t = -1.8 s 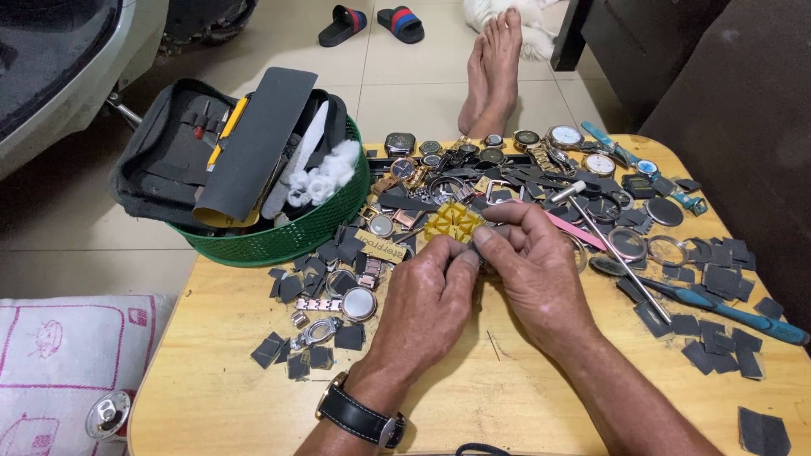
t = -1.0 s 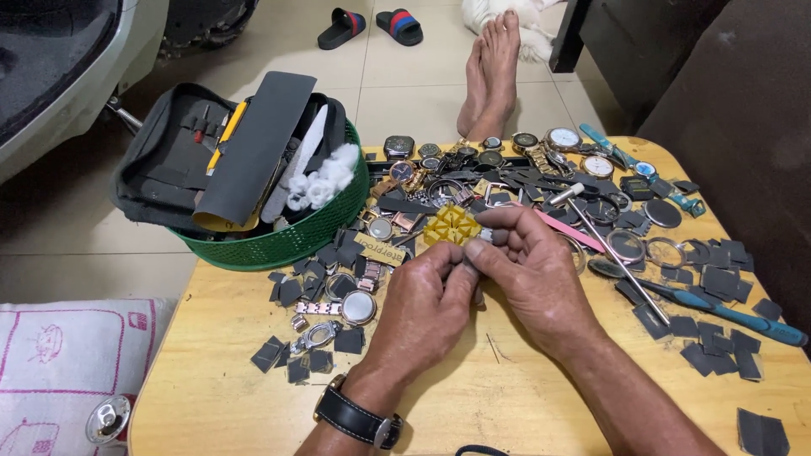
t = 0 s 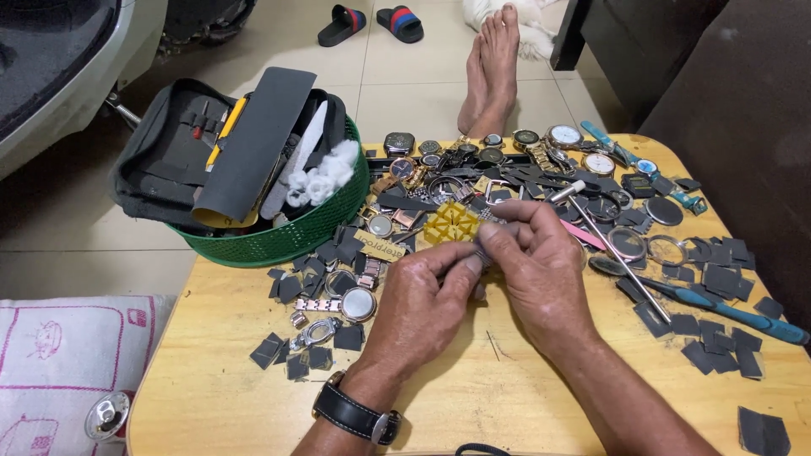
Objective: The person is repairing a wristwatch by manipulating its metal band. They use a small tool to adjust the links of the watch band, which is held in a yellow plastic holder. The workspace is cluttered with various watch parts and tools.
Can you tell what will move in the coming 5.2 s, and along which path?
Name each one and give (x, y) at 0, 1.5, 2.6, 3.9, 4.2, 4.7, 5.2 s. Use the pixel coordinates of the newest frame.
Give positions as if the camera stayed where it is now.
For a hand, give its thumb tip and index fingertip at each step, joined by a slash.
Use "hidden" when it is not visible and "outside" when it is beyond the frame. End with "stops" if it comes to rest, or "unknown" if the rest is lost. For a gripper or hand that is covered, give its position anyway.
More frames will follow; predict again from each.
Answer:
left hand: (472, 265)/(491, 266) (464, 258)/(480, 269) (460, 257)/(481, 271) (453, 262)/(477, 254) (467, 275)/(488, 260) (460, 261)/(470, 226) (469, 273)/(478, 235)
right hand: (490, 226)/(499, 208) (479, 225)/(486, 220) (481, 229)/(475, 245) (469, 239)/(478, 216) (483, 227)/(493, 212) (467, 241)/(483, 212) (483, 229)/(492, 211)

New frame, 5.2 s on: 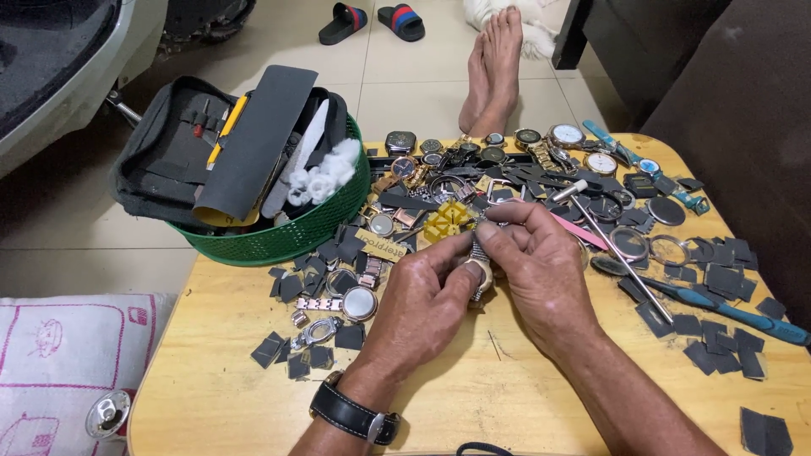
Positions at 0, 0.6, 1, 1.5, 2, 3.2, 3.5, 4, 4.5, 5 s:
wristwatch with silver metal band: (480, 263) (476, 266) (477, 264) (478, 255) (471, 254) (464, 260) (464, 261) (467, 254) (473, 256) (462, 257)
left hand: (469, 273)/(478, 236) (465, 272)/(445, 217) (466, 278)/(440, 213) (467, 259)/(476, 233) (468, 270)/(472, 242) (469, 270)/(477, 268) stops
right hand: (484, 230)/(493, 211) (472, 243)/(488, 213) (468, 244)/(486, 213) (474, 232)/(489, 210) (482, 233)/(502, 209) (471, 237)/(491, 207) (476, 238)/(491, 209) (482, 234)/(495, 204) (489, 228)/(500, 208) (464, 243)/(484, 204)

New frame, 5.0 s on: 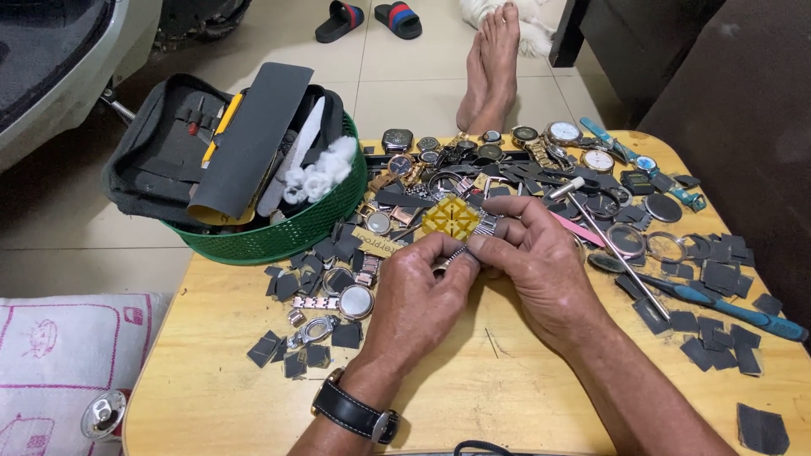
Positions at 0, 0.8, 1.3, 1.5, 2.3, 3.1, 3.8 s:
left hand: (464, 258)/(473, 264) (461, 270)/(479, 262) (459, 275)/(480, 262) (458, 276)/(480, 256) (466, 276)/(480, 250) stops

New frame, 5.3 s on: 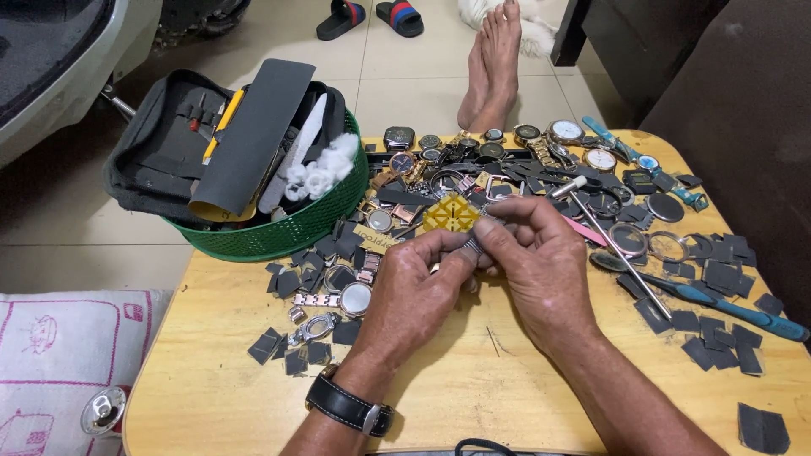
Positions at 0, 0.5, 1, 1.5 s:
right hand: (484, 222)/(495, 206) (472, 231)/(481, 204) (485, 223)/(494, 205) (477, 239)/(483, 206)

